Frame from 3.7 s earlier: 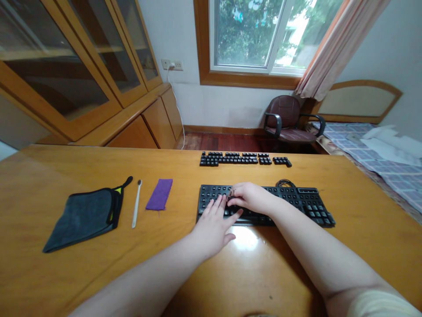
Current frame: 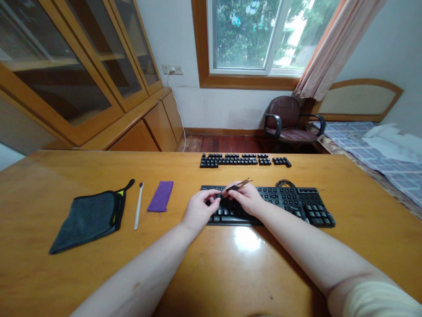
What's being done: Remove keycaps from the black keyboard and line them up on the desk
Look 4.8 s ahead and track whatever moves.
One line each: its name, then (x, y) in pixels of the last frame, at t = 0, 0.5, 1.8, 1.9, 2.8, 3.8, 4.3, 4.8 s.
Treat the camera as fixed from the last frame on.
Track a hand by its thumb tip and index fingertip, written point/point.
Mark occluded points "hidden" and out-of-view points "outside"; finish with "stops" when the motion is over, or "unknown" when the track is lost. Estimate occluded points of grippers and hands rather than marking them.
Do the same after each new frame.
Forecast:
black keycap puller with metal prongs: (234, 188) (233, 192) (238, 188) (239, 189) (234, 199) (227, 166) stops
black keycap: (217, 196) (218, 198) (217, 194) (217, 194) (224, 194) (222, 165) stops
left hand: (218, 199)/(220, 193) (219, 200)/(223, 194) (217, 195)/(220, 192) (218, 196)/(219, 190) (224, 202)/(221, 191) (226, 210)/(230, 203) stops
right hand: (229, 192)/(223, 197) (228, 196)/(223, 199) (234, 191)/(232, 187) (232, 191)/(232, 190) (228, 197)/(225, 189) (224, 170)/(224, 167) (223, 167)/(222, 166) (222, 167)/(221, 165)

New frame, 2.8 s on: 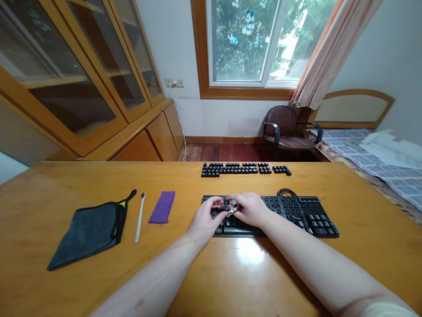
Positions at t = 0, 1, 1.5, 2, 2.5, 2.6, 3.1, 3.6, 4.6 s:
black keycap puller with metal prongs: (235, 209) (228, 175) (226, 173) (225, 173) (240, 157) (246, 161) (244, 192) (232, 203) (236, 204)
black keyboard: (267, 217) (267, 217) (267, 217) (267, 217) (267, 217) (267, 217) (262, 217) stops
black keycap: (226, 204) (223, 174) stops
left hand: (226, 213)/(223, 201) (228, 221)/(232, 213) (228, 221)/(232, 213) (228, 221)/(231, 213) (229, 223)/(232, 213) (232, 228)/(234, 214) (226, 238)/(231, 227) (235, 258)/(243, 223) (235, 251)/(240, 220)
right hand: (230, 207)/(226, 199) (225, 179)/(225, 176) (224, 176)/(223, 175) (223, 176)/(222, 174) (234, 156)/(231, 158) (244, 155)/(236, 162) (239, 195)/(238, 197) (227, 206)/(230, 211) (228, 210)/(226, 213)

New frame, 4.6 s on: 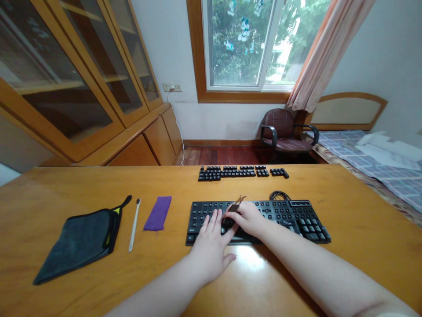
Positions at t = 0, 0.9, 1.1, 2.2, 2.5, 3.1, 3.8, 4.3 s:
black keycap puller with metal prongs: (234, 209) (232, 217) (231, 217) (237, 205) (232, 212) (233, 214) (236, 214) (229, 174)
black keycap: (228, 224) (216, 222) (216, 223) (219, 212) (221, 215) (221, 213) (225, 206) (222, 170)
left hand: (233, 258)/(239, 225) (221, 221)/(224, 214) (222, 222)/(225, 215) (219, 215)/(220, 208) (223, 220)/(220, 213) (220, 216)/(222, 209) (221, 218)/(222, 205) (221, 219)/(226, 214)
right hand: (226, 215)/(224, 218) (225, 222)/(222, 221) (225, 220)/(222, 221) (231, 208)/(225, 208) (228, 214)/(227, 213) (225, 219)/(222, 211) (229, 217)/(225, 211) (226, 173)/(226, 171)

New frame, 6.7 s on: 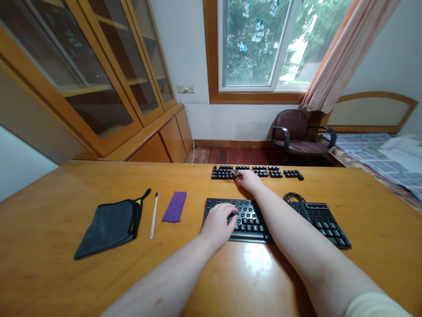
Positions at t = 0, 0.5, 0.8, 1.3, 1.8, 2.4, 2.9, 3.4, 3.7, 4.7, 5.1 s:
black keycap puller with metal prongs: (238, 176) (238, 176) (238, 176) (239, 176) (238, 176) (260, 164) (252, 196) (244, 207) (247, 215) (254, 206) (252, 207)
black keycap: hidden hidden hidden hidden hidden hidden hidden hidden hidden (246, 220) (235, 213)
left hand: (235, 217)/(239, 213) (235, 216)/(239, 213) (235, 216)/(239, 213) (236, 216)/(240, 213) (235, 217)/(240, 213) (235, 217)/(240, 214) (247, 240)/(253, 224) (250, 252)/(257, 226) (250, 251)/(256, 228) (248, 254)/(257, 227) (240, 224)/(239, 214)
right hand: (237, 179)/(235, 177) (237, 178)/(235, 176) (237, 178)/(236, 176) (237, 178)/(236, 176) (238, 178)/(236, 176) (263, 156)/(250, 164) (244, 199)/(246, 204) (237, 210)/(240, 211) (239, 228)/(241, 224) (243, 206)/(243, 210) (240, 215)/(239, 211)

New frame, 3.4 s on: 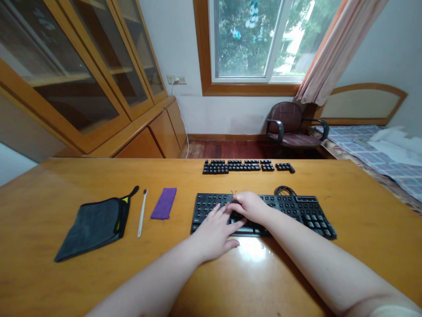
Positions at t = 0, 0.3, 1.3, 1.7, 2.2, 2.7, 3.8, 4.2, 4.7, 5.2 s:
black keycap puller with metal prongs: (235, 202) (237, 209) (244, 200) (242, 201) (239, 207) (238, 204) (241, 196) (241, 199) (240, 197) (240, 202)
black keycap: hidden hidden (236, 215) (225, 208) (221, 213) (221, 209) (223, 209) (222, 211) (227, 211) (230, 217)
left hand: (240, 246)/(247, 220) (240, 245)/(246, 222) (238, 248)/(247, 221) (230, 219)/(229, 209) (230, 214)/(224, 211) (226, 211)/(226, 204) (226, 213)/(225, 201) (227, 213)/(227, 203) (228, 213)/(232, 207) (232, 222)/(231, 216)
right hand: (228, 205)/(231, 206) (229, 223)/(231, 218) (232, 201)/(233, 205) (229, 210)/(229, 207) (228, 218)/(225, 213) (229, 208)/(225, 207) (231, 199)/(227, 204) (230, 201)/(228, 206) (229, 198)/(227, 207) (229, 205)/(228, 214)

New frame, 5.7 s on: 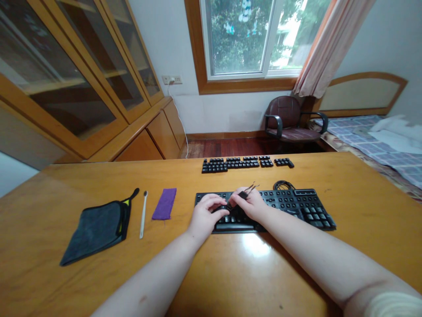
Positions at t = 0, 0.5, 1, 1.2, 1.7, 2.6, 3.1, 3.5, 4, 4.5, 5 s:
black keycap puller with metal prongs: (243, 195) (235, 204) (238, 195) (239, 160) (236, 167) (233, 166) (233, 167) (236, 164) (235, 167) (243, 156) (247, 187)
black keycap: (226, 207) (224, 202) (229, 191) (234, 163) (231, 171) stops
left hand: (228, 211)/(226, 206) (225, 207)/(218, 198) (224, 205)/(220, 196) (223, 203)/(222, 199) (224, 203)/(223, 200) (224, 203)/(223, 200) (224, 203)/(223, 200) (226, 208)/(227, 204) (231, 215)/(234, 211) (232, 218)/(237, 211) (234, 232)/(233, 215)
right hand: (232, 196)/(231, 204) (228, 207)/(221, 200) (231, 195)/(229, 188) (234, 167)/(237, 164) (233, 173)/(236, 170) (231, 171)/(232, 169) (231, 171)/(231, 168) (233, 166)/(234, 166) (232, 169)/(232, 169) (237, 154)/(235, 157) (240, 192)/(240, 196)

